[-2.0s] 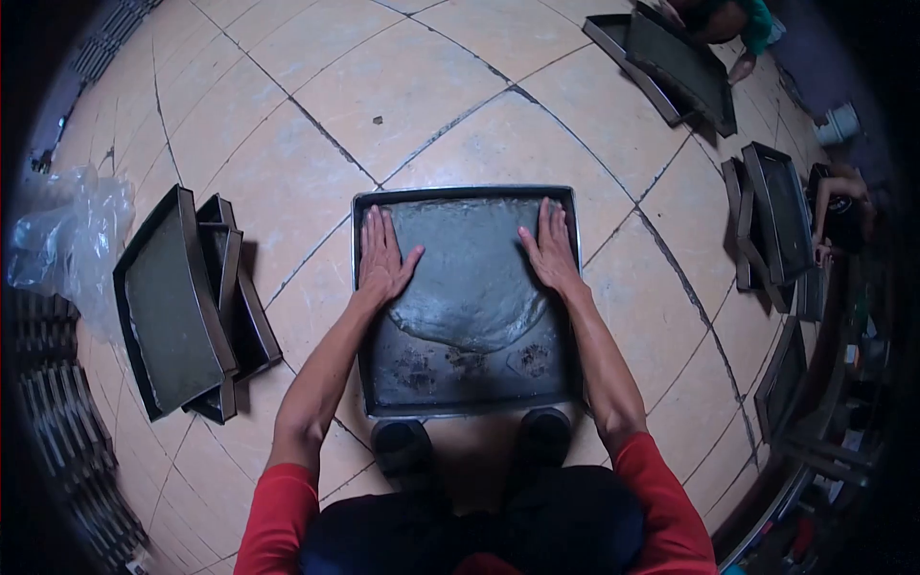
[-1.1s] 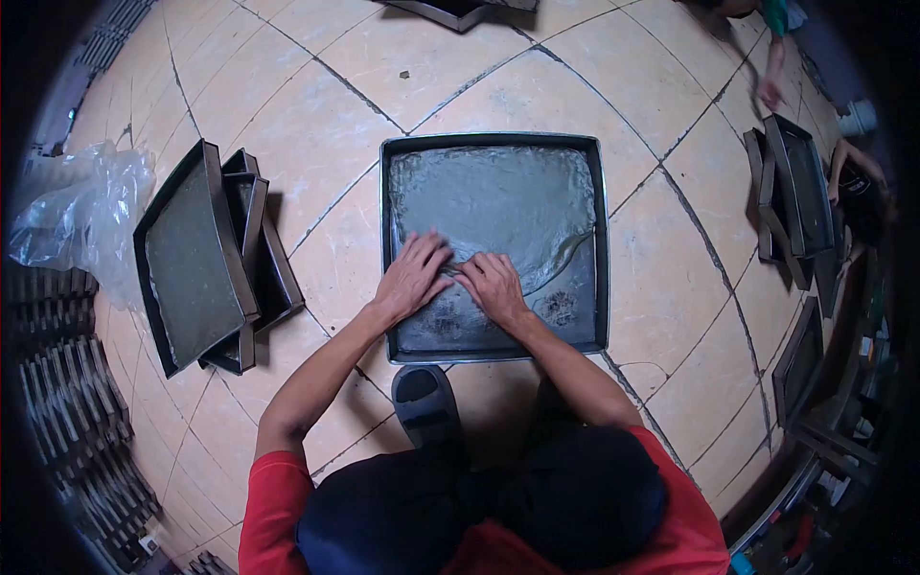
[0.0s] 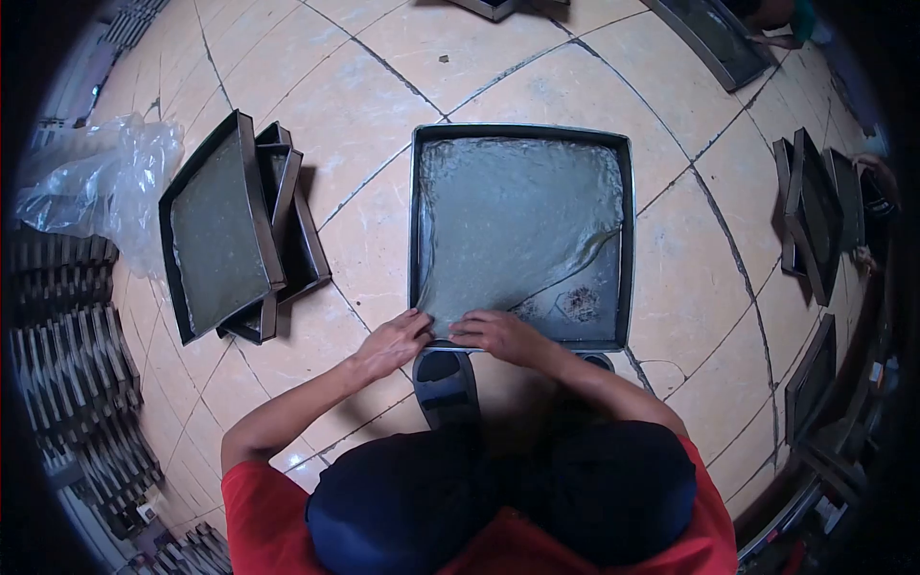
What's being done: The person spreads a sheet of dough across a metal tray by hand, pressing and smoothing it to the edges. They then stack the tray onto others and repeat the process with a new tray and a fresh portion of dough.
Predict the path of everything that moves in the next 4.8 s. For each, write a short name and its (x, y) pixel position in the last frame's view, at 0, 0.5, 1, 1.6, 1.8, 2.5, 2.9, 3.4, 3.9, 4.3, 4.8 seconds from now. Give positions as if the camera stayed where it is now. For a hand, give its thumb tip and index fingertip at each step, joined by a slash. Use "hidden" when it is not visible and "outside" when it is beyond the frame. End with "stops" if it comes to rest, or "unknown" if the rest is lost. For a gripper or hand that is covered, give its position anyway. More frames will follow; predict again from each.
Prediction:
left hand: (420, 347)/(428, 338) (426, 353)/(433, 330) (465, 333)/(461, 313) (520, 299)/(516, 290) (509, 313)/(506, 303) (486, 356)/(493, 340) (465, 349)/(471, 334) (582, 272)/(569, 257) (578, 281)/(574, 272) (569, 333)/(576, 321) (545, 326)/(549, 313)
right hand: (472, 347)/(453, 338) (456, 334)/(433, 325) (516, 308)/(507, 295) (529, 291)/(523, 279) (537, 308)/(524, 292) (524, 347)/(496, 339) (534, 337)/(506, 334) (595, 255)/(586, 243) (580, 270)/(561, 257) (612, 321)/(597, 311) (580, 331)/(573, 323)

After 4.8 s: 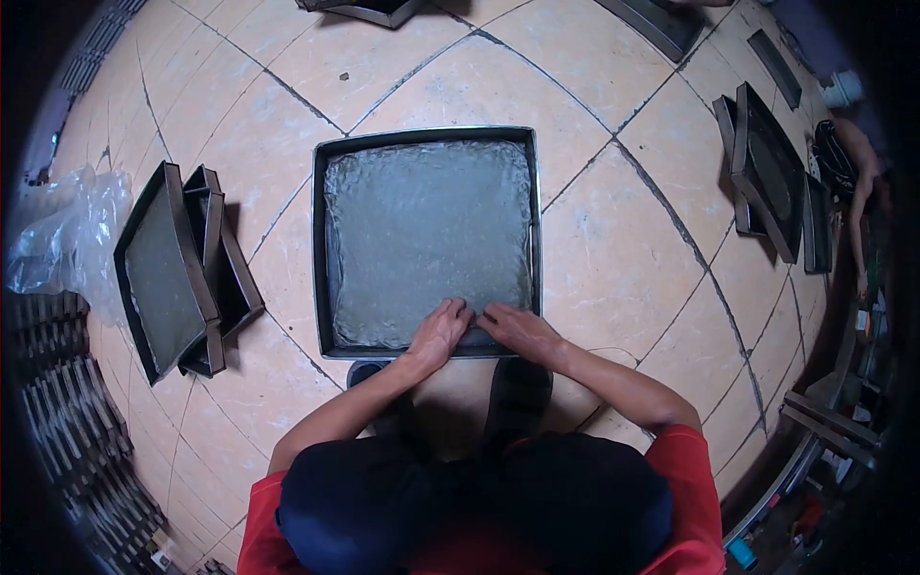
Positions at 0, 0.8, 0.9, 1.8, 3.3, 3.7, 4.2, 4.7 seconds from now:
square dark metal tray: (427, 241) (427, 241) (427, 241) (448, 186) (452, 241) stops
large gray-green dough sheet: (427, 241) (428, 244) (427, 244) (443, 187) (451, 246) stops
left hand: (463, 329)/(466, 315) (457, 370)/(453, 353) (448, 367)/(445, 347) (368, 253)/(363, 241) (487, 337)/(487, 330) (493, 339)/(496, 335) (459, 365)/(459, 351) (401, 355)/(394, 347)
right hand: (500, 330)/(492, 323) (515, 364)/(519, 347) (506, 372)/(510, 341) (552, 247)/(540, 234) (509, 339)/(512, 325) (509, 339)/(512, 331) (513, 368)/(528, 349) (517, 363)/(537, 348)

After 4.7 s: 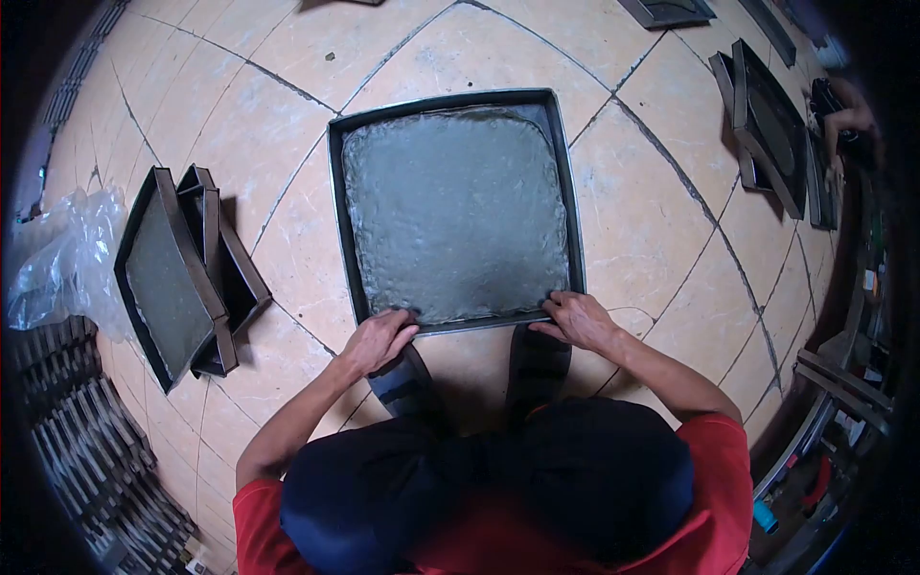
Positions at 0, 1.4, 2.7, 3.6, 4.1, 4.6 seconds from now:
square dark metal tray: (456, 210) (486, 162) (477, 186) stops
large gray-green dough sheet: (456, 216) (486, 163) (486, 188) (481, 187) (480, 188) (475, 193)
left hand: (416, 330)/(407, 323) (434, 270)/(436, 261) (415, 288)/(419, 279) (397, 308)/(398, 302) (395, 311)/(390, 303) (387, 257)/(403, 236)
right hand: (535, 329)/(553, 312) (591, 224)/(605, 195) (436, 293)/(438, 285) (424, 292)/(399, 269) (421, 300)/(398, 287) (406, 305)/(386, 302)

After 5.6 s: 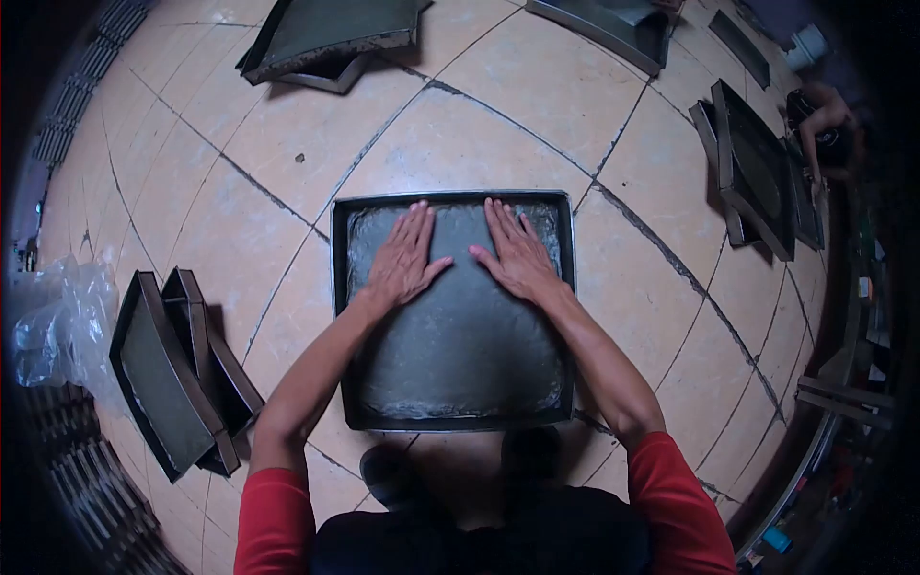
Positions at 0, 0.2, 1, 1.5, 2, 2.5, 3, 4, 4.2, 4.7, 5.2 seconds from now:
square dark metal tray: (454, 309) (454, 309) (454, 309) (454, 309) (454, 309) (451, 302) (436, 262) (431, 307) stops
large gray-green dough sheet: (456, 310) (455, 310) (457, 308) (455, 316) (456, 321) (448, 303) (436, 264) (431, 311) stops
left hand: (448, 260)/(429, 207) (430, 264)/(405, 215) (407, 243)/(361, 208) (406, 306)/(359, 268) (415, 370)/(368, 330) (354, 340)/(361, 359) (380, 346)/(369, 329) (429, 249)/(425, 210) (434, 255)/(420, 210) (394, 265)/(367, 222) (380, 263)/(334, 228)
right hand: (470, 253)/(492, 203) (484, 254)/(511, 208) (504, 234)/(543, 199) (506, 295)/(543, 252) (504, 360)/(546, 312) (548, 373)/(532, 367) (516, 343)/(556, 310) (431, 257)/(437, 208) (435, 256)/(442, 205) (453, 243)/(474, 192) (462, 228)/(500, 188)

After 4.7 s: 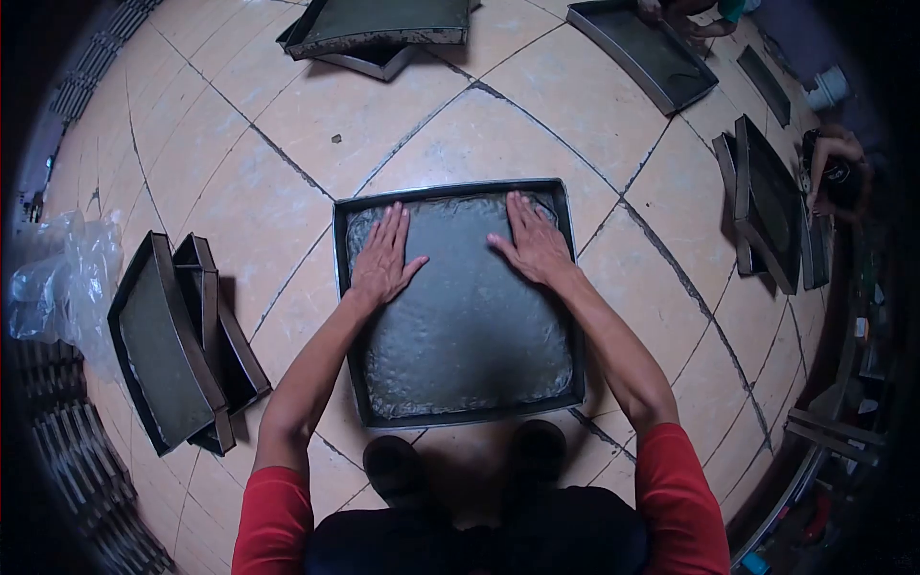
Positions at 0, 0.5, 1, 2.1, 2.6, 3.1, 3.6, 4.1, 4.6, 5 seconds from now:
square dark metal tray: (459, 300) (459, 300) (459, 300) (135, 362) (150, 374) stops
large gray-green dough sheet: (460, 303) (460, 305) (457, 308) (135, 367) (141, 375) stops
square dark metal tray: (769, 201) (769, 201) (769, 201) (769, 201) (769, 201) (769, 201) (769, 201) (694, 243) (500, 306) (452, 325)
oval gray-green dough portion: (770, 210) (770, 210) (770, 210) (770, 210) (770, 210) (770, 210) (770, 210) (694, 247) (505, 311) (458, 332)
left hand: (425, 256)/(403, 210) (411, 252)/(367, 213) (379, 288)/(345, 246) (157, 474)/(133, 449) (150, 428)/(136, 414) (274, 380)/(261, 350) (314, 395)/(320, 377) (377, 410)/(386, 395) (407, 411)/(415, 395) (396, 406)/(396, 392)
right hand: (488, 241)/(513, 194) (498, 227)/(536, 194) (509, 226)/(547, 191) (573, 266)/(582, 228) (286, 466)/(249, 458) unknown

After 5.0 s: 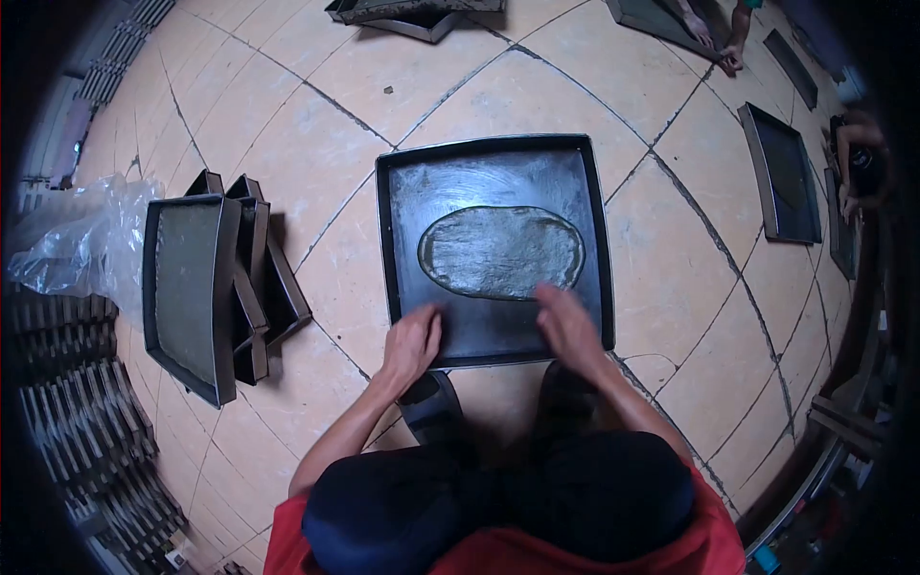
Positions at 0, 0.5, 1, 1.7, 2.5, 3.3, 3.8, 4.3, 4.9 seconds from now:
oval gray-green dough portion: (500, 253) (499, 251) (490, 255) (487, 252) (475, 273) (475, 268) (474, 271) (483, 272) (483, 277)
left hand: (438, 320)/(438, 308) (463, 258)/(425, 220) (453, 285)/(426, 242) (459, 285)/(464, 251) (384, 375)/(406, 359) (398, 375)/(406, 351) (413, 360)/(406, 344) (482, 327)/(475, 317) (477, 369)/(482, 357)
right hand: (536, 321)/(539, 287) (539, 249)/(564, 205) (537, 265)/(561, 221) (468, 295)/(468, 280) (450, 370)/(428, 362) (427, 360)/(410, 353) (481, 329)/(474, 323) (494, 312)/(483, 298) (530, 355)/(501, 355)

